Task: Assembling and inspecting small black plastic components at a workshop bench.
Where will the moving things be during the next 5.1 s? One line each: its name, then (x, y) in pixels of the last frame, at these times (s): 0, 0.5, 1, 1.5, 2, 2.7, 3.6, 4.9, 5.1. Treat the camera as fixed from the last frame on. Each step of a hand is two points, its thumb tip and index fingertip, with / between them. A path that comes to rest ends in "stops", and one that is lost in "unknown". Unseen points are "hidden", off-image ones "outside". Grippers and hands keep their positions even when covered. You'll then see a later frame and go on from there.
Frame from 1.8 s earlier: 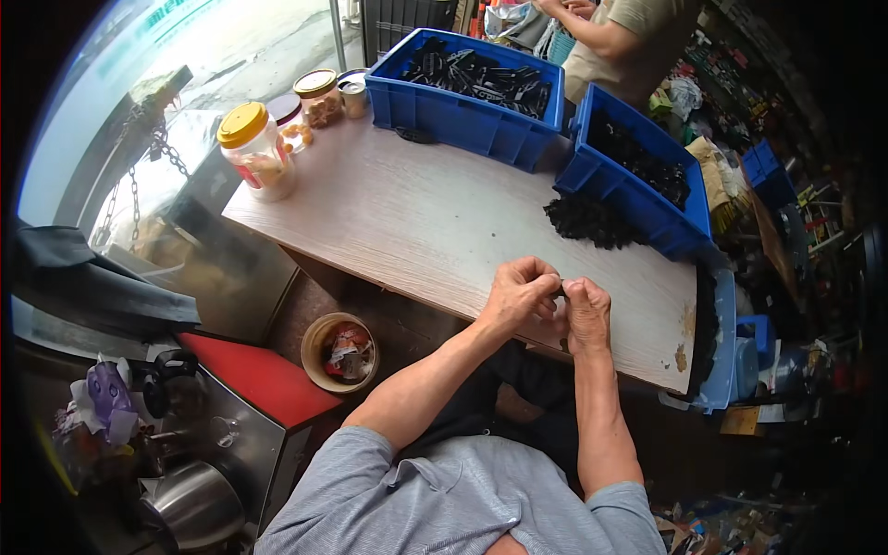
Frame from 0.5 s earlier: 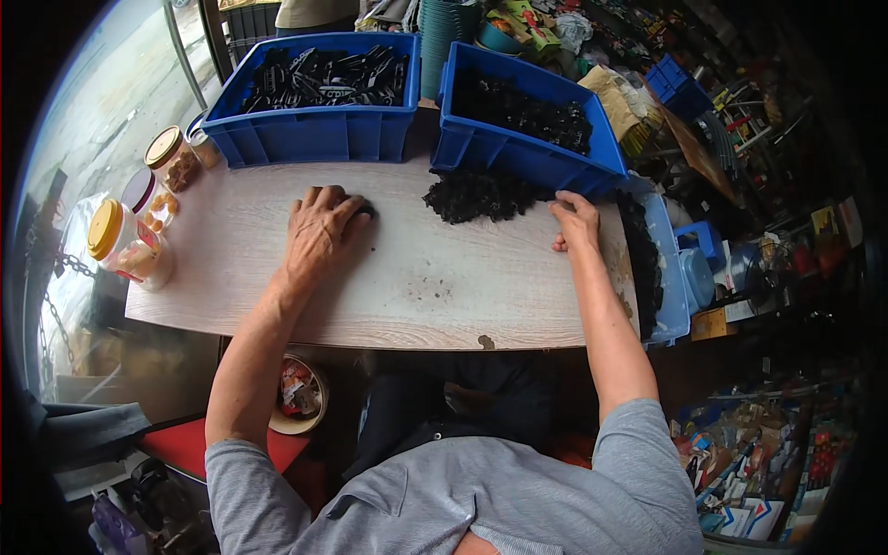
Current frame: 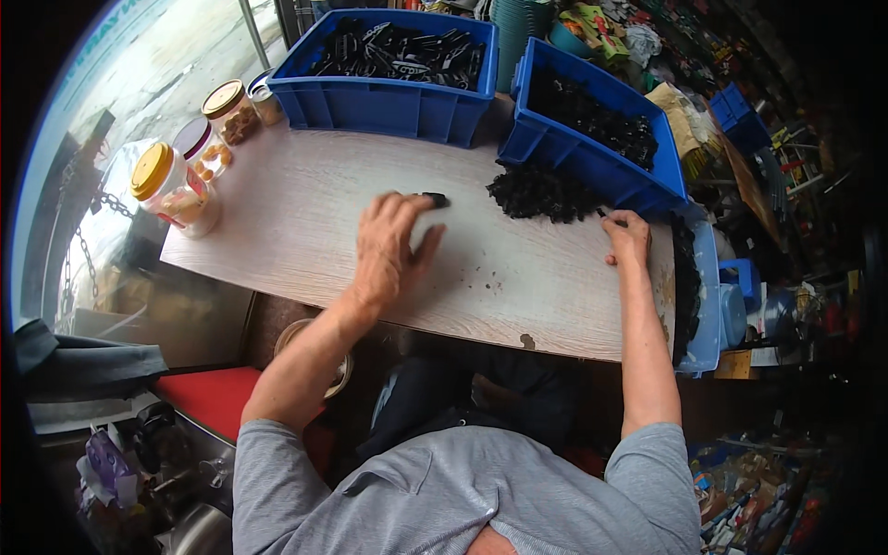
oblong black plastic shell: (430, 201) (416, 210) (416, 210) (416, 210) (387, 208) (460, 284) (509, 302) (672, 294) hidden
tiny black plastic clip: (604, 214) (564, 244) (517, 270) (507, 281) (507, 302) (513, 317) hidden hidden hidden
left hand: (439, 226)/(429, 199) (506, 277)/(505, 250) (506, 265)/(509, 264) (494, 274)/(491, 268) (412, 240)/(396, 227) (457, 314)/(450, 292) (501, 310)/(503, 314) (562, 320)/(560, 312) (562, 321)/(559, 314)
right hand: (604, 216)/(609, 217) (573, 246)/(571, 253) (536, 266)/(524, 272) (516, 283)/(517, 280) (523, 303)/(525, 304) (532, 321)/(533, 320) (522, 312)/(518, 304) (698, 307)/(682, 310) (731, 330)/(713, 325)

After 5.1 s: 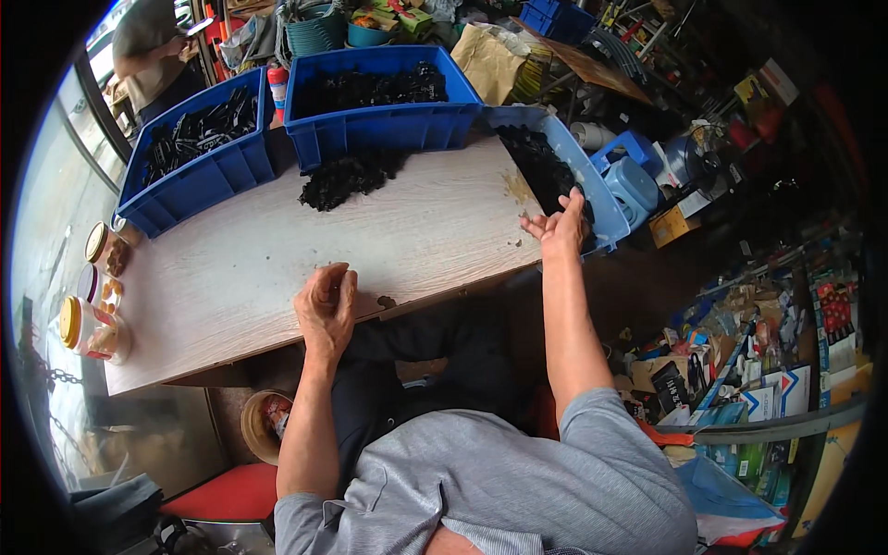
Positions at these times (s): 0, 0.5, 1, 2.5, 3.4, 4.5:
left hand: (350, 275)/(346, 270) (326, 294)/(321, 287) (201, 270)/(193, 260) (173, 154)/(164, 152) (171, 163)/(170, 155) (138, 150)/(120, 147)
right hand: (576, 188)/(558, 196) (459, 214)/(455, 223) (305, 225)/(310, 234) (250, 172)/(248, 179) (244, 183)/(242, 190) (254, 172)/(252, 180)

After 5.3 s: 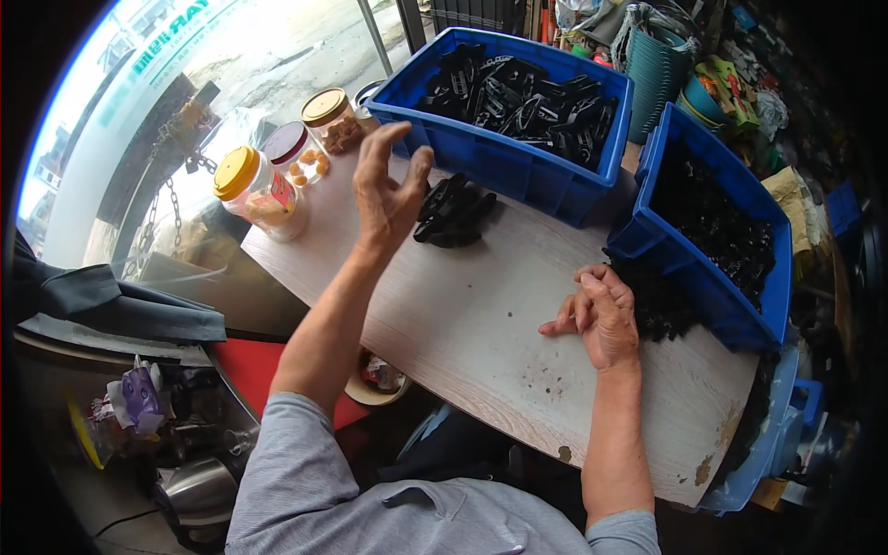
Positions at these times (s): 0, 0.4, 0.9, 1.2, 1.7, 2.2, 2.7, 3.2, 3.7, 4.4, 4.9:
handful of black plastic shells: hidden hidden hidden hidden hidden (507, 71) (499, 62) (472, 28) (390, 151) (432, 188) (432, 188)
left hand: (429, 152)/(408, 126) (484, 77)/(453, 28) (509, 74)/(477, 38) (502, 77)/(490, 47) (489, 80)/(494, 60) (492, 78)/(489, 65) (494, 69)/(484, 59) (484, 37)/(468, 28) (405, 134)/(389, 116) (463, 142)/(431, 103) (545, 120)/(529, 87)
right hand: (589, 276)/(578, 277) (589, 269)/(577, 269) (590, 256)/(577, 255) (586, 256)/(575, 255) (573, 257)/(562, 258) (570, 259)/(559, 257) (578, 256)/(567, 254) (588, 261)/(576, 259) (583, 264)/(570, 262) (589, 263)/(579, 260) (593, 262)/(581, 259)

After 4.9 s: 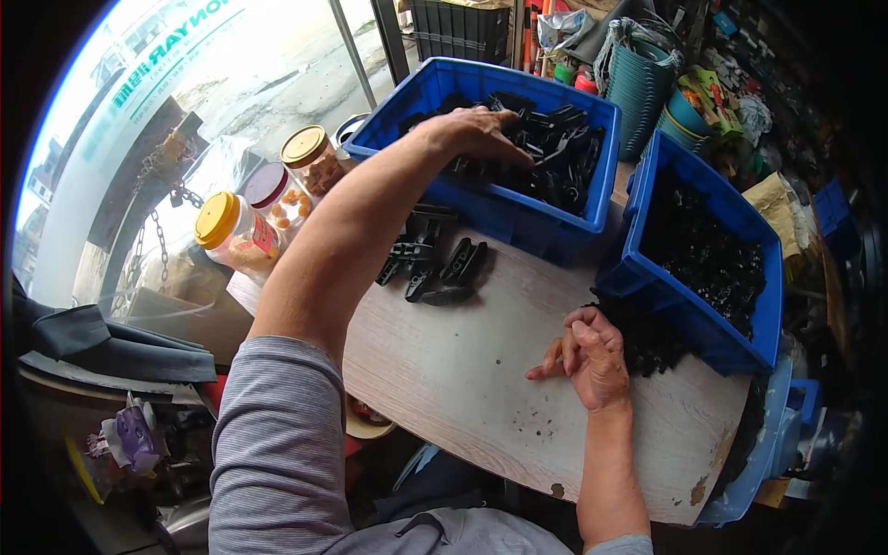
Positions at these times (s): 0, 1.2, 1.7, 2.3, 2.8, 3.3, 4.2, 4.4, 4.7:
handful of black plastic shells: hidden (524, 144) (517, 134) (461, 111) (443, 232) hidden hidden hidden hidden
left hand: (531, 166)/(513, 124) (528, 160)/(522, 140) (520, 150)/(517, 130) (488, 118)/(472, 86) (463, 234)/(448, 196) (494, 259)/(497, 225) (567, 207)/(572, 162) (544, 205)/(553, 162) (531, 200)/(542, 152)
right hand: (581, 325)/(569, 321) (601, 314)/(589, 314) (593, 316)/(582, 314) (591, 325)/(579, 324) (581, 328)/(570, 325) (584, 328)/(573, 325) (579, 330)/(570, 327) (577, 336)/(566, 333) (569, 343)/(559, 339)

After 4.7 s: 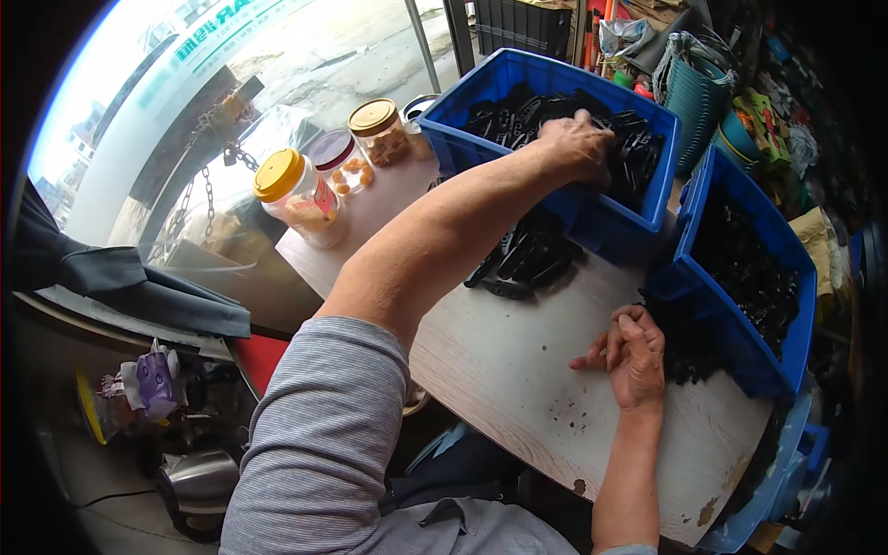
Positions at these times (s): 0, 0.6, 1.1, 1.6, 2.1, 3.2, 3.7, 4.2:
handful of black plastic shells: hidden hidden (620, 147) (593, 95) (518, 201) hidden hidden hidden
left hand: (599, 187)/(610, 146) (589, 180)/(614, 151) (609, 176)/(618, 138) (602, 110)/(596, 78) (534, 222)/(539, 200) (661, 156)/(660, 113) (647, 160)/(644, 122) (633, 166)/(638, 129)
right hand: (626, 317)/(616, 314) (622, 320)/(612, 315) (623, 322)/(611, 318) (629, 314)/(619, 310) (631, 310)/(622, 308) (639, 298)/(631, 298) (636, 293)/(627, 293) (635, 297)/(624, 297)

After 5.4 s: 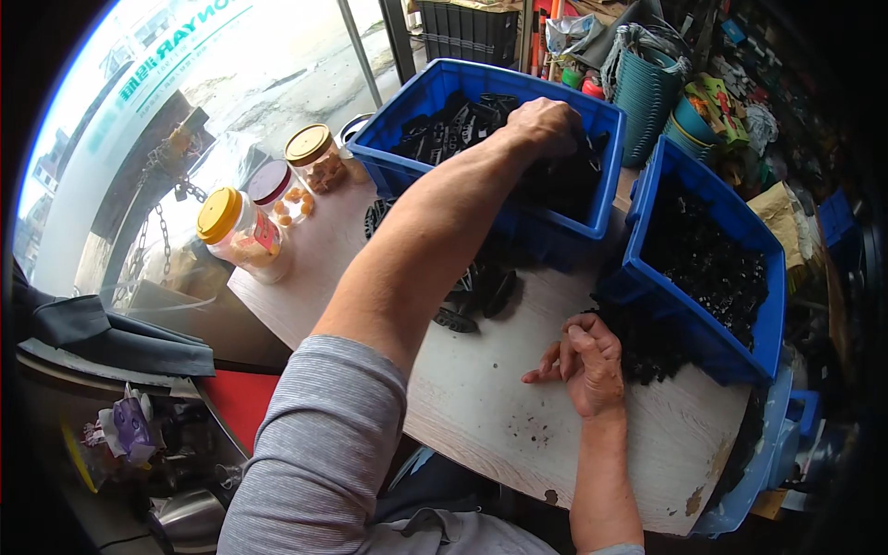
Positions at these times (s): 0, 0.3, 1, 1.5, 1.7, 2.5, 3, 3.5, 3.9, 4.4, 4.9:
handful of black plastic shells: (573, 139) (552, 115) (424, 240) hidden hidden hidden hidden hidden hidden hidden hidden
handful of black plastic shells: hidden hidden hidden hidden hidden hidden hidden (562, 156) (551, 145) (441, 128) (425, 226)
left hand: (565, 145)/(577, 136) (557, 130)/(561, 113) (440, 249)/(447, 225) (489, 231)/(479, 182) (534, 197)/(526, 140) (524, 203)/(540, 165) (534, 197)/(556, 151) (532, 183)/(558, 164) (548, 157)/(560, 141) (450, 141)/(449, 103) (446, 236)/(439, 202)

